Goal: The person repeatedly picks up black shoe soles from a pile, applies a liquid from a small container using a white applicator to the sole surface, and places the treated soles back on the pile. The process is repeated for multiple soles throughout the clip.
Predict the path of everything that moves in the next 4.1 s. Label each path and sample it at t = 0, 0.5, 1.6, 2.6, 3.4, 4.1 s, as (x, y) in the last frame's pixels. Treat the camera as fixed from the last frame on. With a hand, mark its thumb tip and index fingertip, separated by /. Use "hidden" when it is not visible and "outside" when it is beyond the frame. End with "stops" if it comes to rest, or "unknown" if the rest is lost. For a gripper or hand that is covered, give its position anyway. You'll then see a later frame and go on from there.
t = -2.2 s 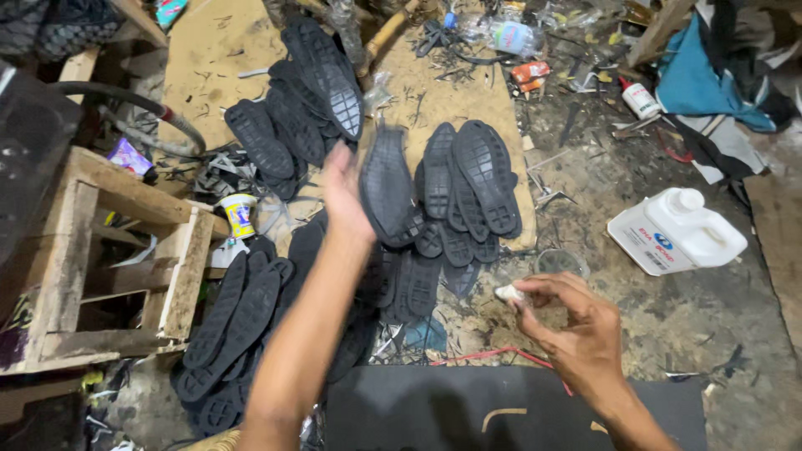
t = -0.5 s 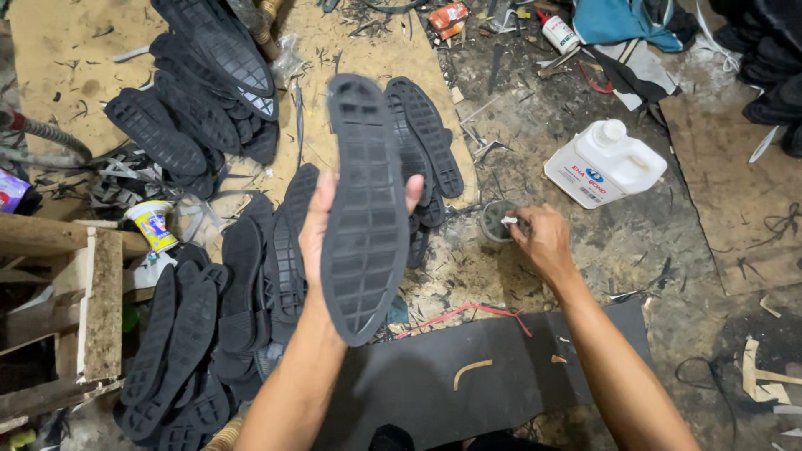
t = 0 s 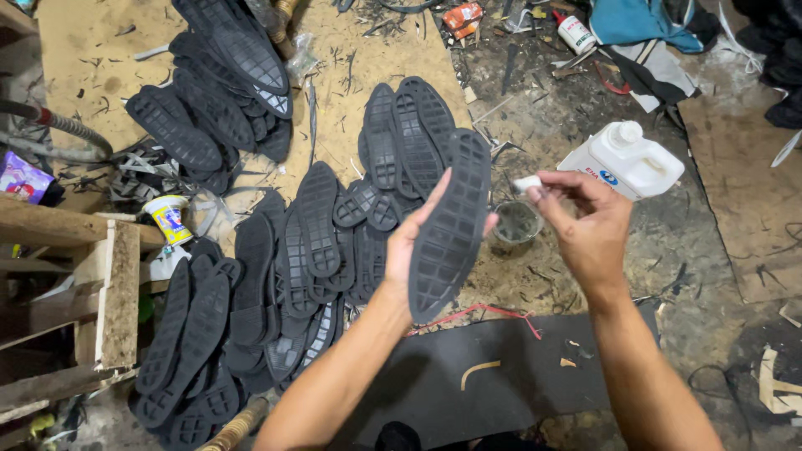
small white applicator: (526, 183) (478, 199) (420, 281) (459, 241) (526, 218) (454, 254)
black shoe sole: (450, 225) (466, 237) (429, 219) (409, 219) (401, 243) (412, 236)
left hand: (434, 205)/(455, 165) (451, 213)/(472, 173) (421, 191)/(433, 158) (401, 183)/(426, 150) (392, 184)/(433, 164) (419, 187)/(438, 158)
right hand: (534, 197)/(538, 181) (483, 209)/(487, 188) (434, 300)/(428, 281) (463, 257)/(464, 241) (531, 223)/(530, 208) (467, 267)/(468, 250)

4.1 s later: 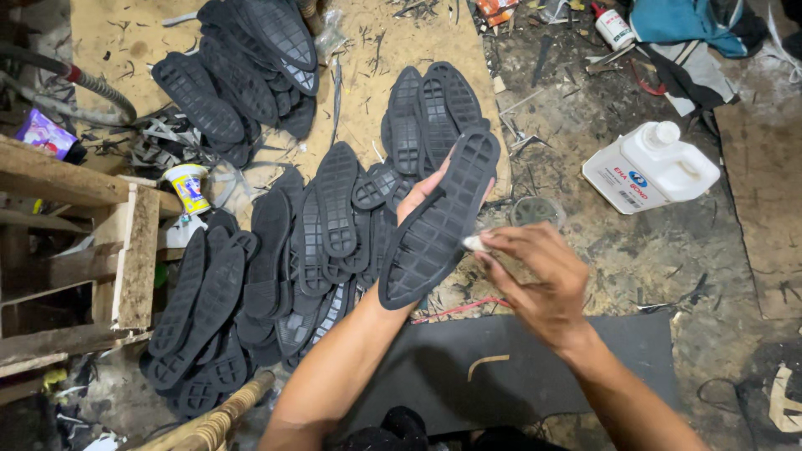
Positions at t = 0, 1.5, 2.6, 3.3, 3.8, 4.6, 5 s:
small white applicator: (475, 243) (563, 177) (482, 248) (552, 179) (545, 167) (552, 166) (497, 207)
black shoe sole: (441, 219) (444, 228) (451, 232) (457, 241) (466, 252) stops
left hand: (443, 173)/(465, 145) (447, 187)/(477, 159) (454, 194)/(484, 157) (461, 203)/(501, 163) (474, 216)/(516, 173) (471, 215)/(517, 171) (442, 183)/(505, 178)
right hand: (487, 257)/(490, 240) (569, 184)/(575, 171) (498, 255)/(497, 241) (559, 190)/(568, 175) (549, 180)/(558, 164) (558, 178)/(567, 162) (498, 221)/(506, 208)

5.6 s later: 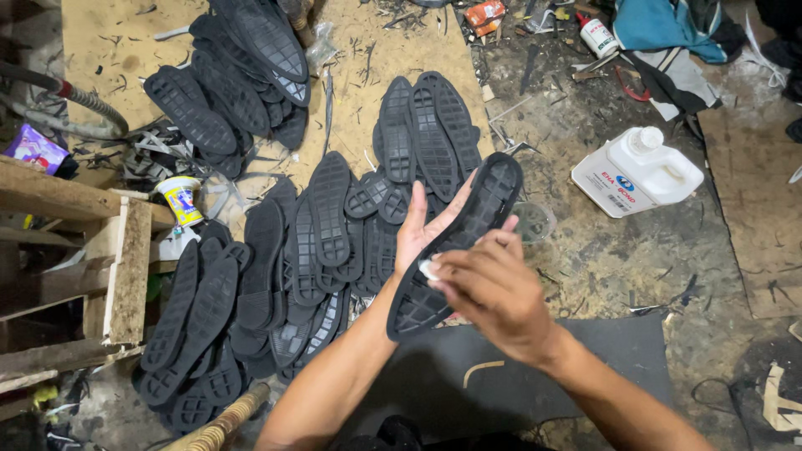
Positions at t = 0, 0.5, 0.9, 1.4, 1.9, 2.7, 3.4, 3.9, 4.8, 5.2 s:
small white applicator: (429, 268) (433, 281) (416, 307) (476, 216) (423, 283) (524, 211) (552, 206) (556, 209) (556, 205) (566, 208)
black shoe sole: (456, 241) (450, 242) (450, 232) (461, 226) (431, 212) (212, 74) (212, 74) (218, 78) (245, 92) (245, 92)
black shoe sole: (449, 121) (449, 121) (449, 121) (449, 121) (449, 121) (449, 121) (469, 156) (470, 163) stops
left hand: (414, 186)/(485, 177) (416, 184)/(477, 179) (411, 183)/(467, 175) (439, 198)/(478, 169) (410, 182)/(440, 174) (425, 151)/(436, 124) (463, 165)/(474, 158) (261, 133)/(223, 96) (426, 170)/(434, 132) (496, 173)/(496, 168)
right hand: (451, 280)/(447, 265) (446, 297)/(448, 285) (427, 323)/(427, 309) (491, 225)/(491, 215) (434, 293)/(437, 279) (531, 223)/(530, 201) (552, 219)/(559, 197) (558, 222)/(563, 203) (559, 215)/(563, 195) (567, 221)/(574, 200)

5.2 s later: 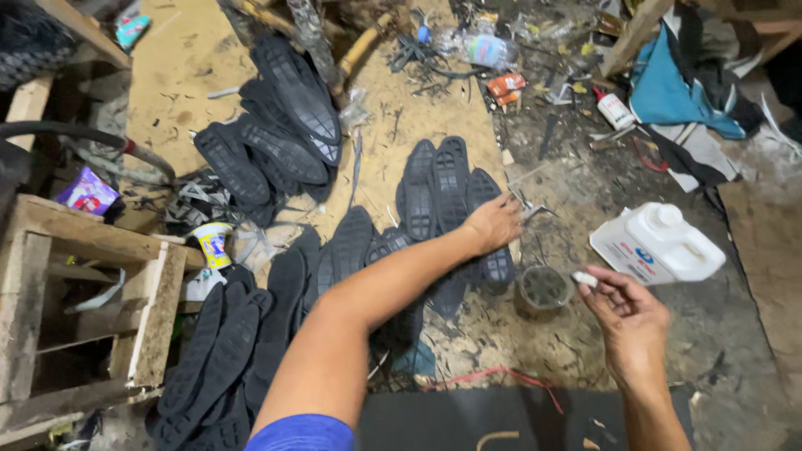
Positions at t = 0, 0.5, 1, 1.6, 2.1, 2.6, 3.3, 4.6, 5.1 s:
small white applicator: (584, 278) (568, 278) (549, 287) (518, 287) (476, 323) (466, 326) (450, 351) (510, 287) (555, 284)
black shoe sole: (490, 228) (488, 219) (449, 259) (500, 288) (509, 282) (498, 278) (475, 266) (473, 263) (451, 283)
left hand: (514, 234)/(514, 229) (485, 215)/(474, 192) (419, 221)/(453, 198) (486, 258)/(512, 230) (484, 269)/(513, 241) (485, 249)/(528, 258) (454, 229)/(479, 210) (445, 231)/(498, 220) (444, 239)/(480, 208)
right hand: (585, 292)/(592, 271) (571, 285)/(575, 271) (550, 291)/(550, 280) (526, 301)/(537, 281) (491, 337)/(494, 319) (479, 340)/(483, 322) (463, 372)/(457, 349) (516, 302)/(522, 287) (557, 289)/(560, 275)

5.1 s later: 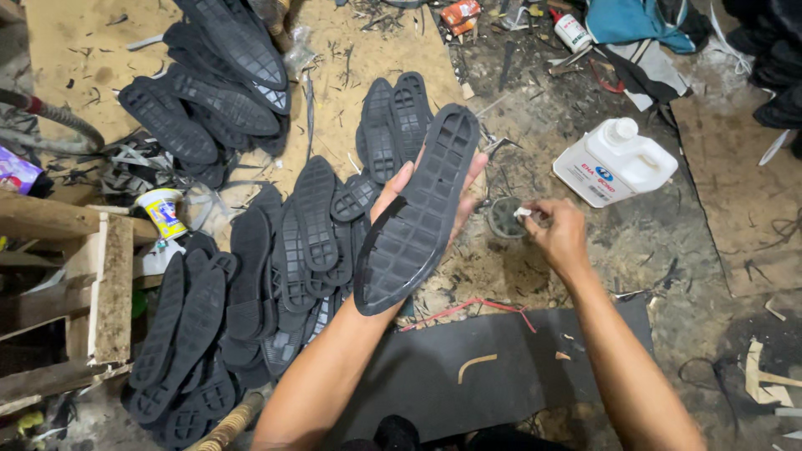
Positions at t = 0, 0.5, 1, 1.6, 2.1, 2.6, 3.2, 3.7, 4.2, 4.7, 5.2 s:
small white applicator: (523, 213) (522, 199) (437, 283) (480, 234) (515, 197) (536, 172) (538, 177) (533, 162) (538, 157) (534, 162) (475, 211)
black shoe sole: (417, 210) (431, 212) (433, 213) (445, 224) (451, 231) (452, 237) (452, 241) (463, 252) (464, 253) (467, 253) (461, 248)
left hand: (406, 168)/(440, 130) (419, 177)/(453, 141) (420, 179)/(454, 143) (429, 195)/(470, 161) (430, 204)/(476, 168) (430, 210)/(477, 173) (436, 220)/(492, 162) (453, 231)/(511, 174) (452, 233)/(510, 175) (456, 229)/(509, 178) (429, 179)/(497, 168)
right hand: (525, 218)/(527, 203) (527, 216)/(534, 196) (444, 295)/(447, 280) (491, 251)/(495, 235) (520, 208)/(527, 191) (542, 189)/(550, 170) (549, 190)/(556, 171) (540, 175)/(551, 158) (542, 173)/(553, 155) (542, 176)/(552, 159) (489, 222)/(493, 206)

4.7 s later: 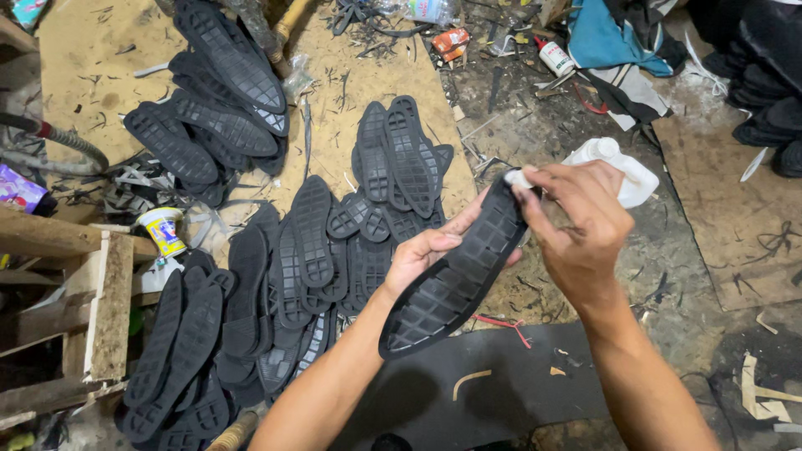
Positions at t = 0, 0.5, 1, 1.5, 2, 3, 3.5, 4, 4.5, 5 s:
small white applicator: (516, 179) (462, 226) (455, 232) (463, 236) (426, 275) (498, 176) (418, 293) (464, 258) (515, 223) (523, 216)
black shoe sole: (456, 267) (452, 263) (448, 259) (443, 254) (446, 231) (458, 238) (420, 223) (225, 62) (196, 93) (196, 93)
left hand: (445, 243)/(495, 195) (419, 197)/(484, 186) (405, 198)/(468, 191) (405, 186)/(473, 192) (410, 201)/(452, 187) (438, 230)/(478, 191) (396, 207)/(415, 179) (170, 51)/(185, 48) (439, 168)/(398, 134) (274, 131)/(243, 113)
right hand: (524, 193)/(533, 176) (476, 236)/(479, 221) (458, 256)/(459, 241) (472, 251)/(473, 234) (440, 293)/(438, 277) (510, 190)/(511, 166) (427, 305)/(424, 286) (474, 269)/(473, 247) (517, 236)/(517, 214) (527, 228)/(531, 210)

